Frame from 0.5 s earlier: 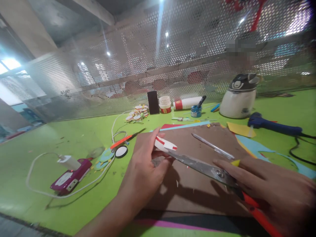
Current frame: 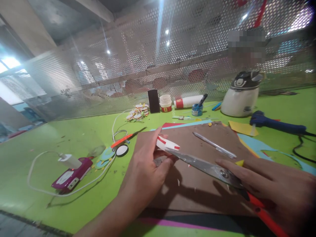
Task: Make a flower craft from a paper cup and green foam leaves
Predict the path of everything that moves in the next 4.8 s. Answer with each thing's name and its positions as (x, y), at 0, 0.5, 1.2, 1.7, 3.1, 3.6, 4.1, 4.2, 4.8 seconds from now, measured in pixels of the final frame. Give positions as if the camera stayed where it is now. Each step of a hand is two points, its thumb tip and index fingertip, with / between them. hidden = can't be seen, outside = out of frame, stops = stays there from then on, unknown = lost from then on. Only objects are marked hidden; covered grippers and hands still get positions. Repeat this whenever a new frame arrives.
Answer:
cut-down red and white paper cup base: (167, 145) (167, 145) (166, 145) (168, 146) (164, 147) (169, 145) (170, 146) (170, 147) (173, 149)
large scissors with red and yellow handles: (228, 177) (227, 177) (227, 177) (227, 177) hidden hidden (231, 166) (233, 167) (234, 168)
left hand: (172, 155)/(161, 128) (172, 155)/(161, 127) (172, 154)/(161, 126) (173, 156)/(163, 129) (174, 156)/(164, 135) (178, 159)/(175, 132) (179, 162)/(174, 138) (180, 159)/(171, 138) (185, 162)/(175, 139)

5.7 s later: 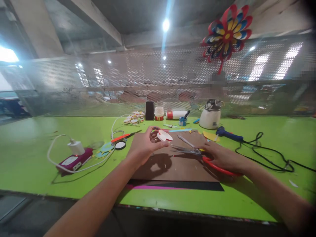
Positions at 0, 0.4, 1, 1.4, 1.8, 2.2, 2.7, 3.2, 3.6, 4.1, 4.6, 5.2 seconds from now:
cut-down red and white paper cup base: (164, 136) (163, 135) (166, 138) (169, 144) (168, 143) (165, 138) (157, 135) (157, 135) (154, 132) stops
large scissors with red and yellow handles: (200, 155) (202, 161) (198, 163) (198, 163) (198, 163) (198, 163) (199, 158) (200, 159) (205, 156) (189, 172) (182, 171) (182, 172)
left hand: (169, 143)/(161, 132) (168, 142)/(157, 129) (169, 147)/(165, 125) (164, 135)/(177, 137) (164, 135)/(176, 137) (160, 132)/(171, 133) (151, 131)/(161, 131) (150, 130)/(162, 131) (148, 126)/(158, 128) (146, 126)/(155, 125) (147, 128)/(155, 127) (148, 130)/(156, 129)
right hand: (204, 158)/(194, 150) (203, 156)/(196, 146) (168, 137)/(165, 137) (173, 140)/(170, 138) (173, 140)/(170, 137) (175, 135)/(172, 135) (201, 159)/(197, 154) (209, 165)/(196, 155) (206, 163)/(202, 155) (187, 174)/(185, 181) (183, 171)/(177, 183) (184, 169)/(176, 181)

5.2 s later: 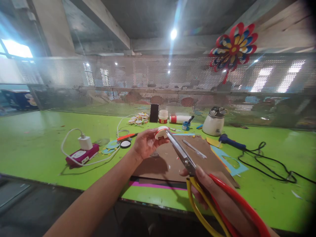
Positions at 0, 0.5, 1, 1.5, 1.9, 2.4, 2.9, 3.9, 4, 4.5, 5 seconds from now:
large scissors with red and yellow handles: (192, 170) (194, 172) (193, 172) (191, 173) (190, 174) (189, 175) (188, 175) (189, 178) stops
right hand: (193, 168)/(183, 179) (198, 168)/(184, 181) (196, 169)/(182, 180) (193, 166)/(177, 179) (191, 168)/(176, 182) (190, 170)/(175, 180) (189, 171)/(176, 184) (186, 176)/(188, 205) (182, 178)/(188, 201) stops

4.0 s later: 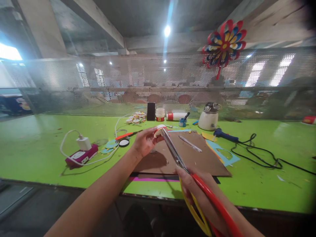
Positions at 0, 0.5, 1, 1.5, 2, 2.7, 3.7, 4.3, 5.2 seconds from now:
cut-down red and white paper cup base: (160, 130) (161, 129) (162, 129) (162, 129) (163, 130) (164, 133) (168, 134) (172, 136) (174, 139)
large scissors with red and yellow handles: (184, 169) (182, 169) (183, 169) (183, 169) (185, 167) (192, 171) (198, 178) (201, 187) (204, 189)
left hand: (156, 128)/(163, 128) (157, 127)/(164, 127) (157, 128)/(163, 127) (159, 128)/(163, 128) (158, 129)/(163, 128) (161, 132)/(166, 131) (168, 139)/(171, 128) (173, 147)/(175, 128) (175, 149)/(177, 132)
right hand: (177, 168)/(183, 189) (175, 169)/(183, 189) (176, 170)/(185, 190) (175, 168)/(176, 182) (176, 167)/(184, 192) (186, 167)/(203, 204) (190, 179)/(196, 199) (191, 191)/(191, 177) (194, 192)/(193, 178)

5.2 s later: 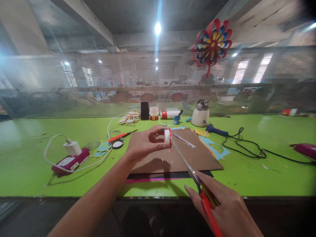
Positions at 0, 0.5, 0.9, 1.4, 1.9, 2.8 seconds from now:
right hand: (189, 188)/(188, 175) (192, 189)/(189, 173) (191, 190)/(188, 176) (192, 190)/(189, 175) (192, 188)/(187, 173) (196, 182)/(218, 222)

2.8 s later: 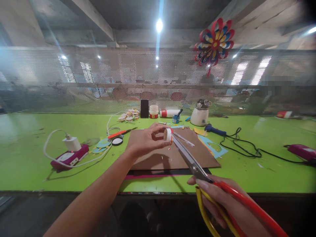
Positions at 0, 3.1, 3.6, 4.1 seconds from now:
cut-down red and white paper cup base: (169, 136) (164, 142) stops
large scissors with red and yellow handles: (203, 178) hidden hidden (199, 188)
left hand: (170, 143)/(172, 130) (163, 135)/(169, 145) stops

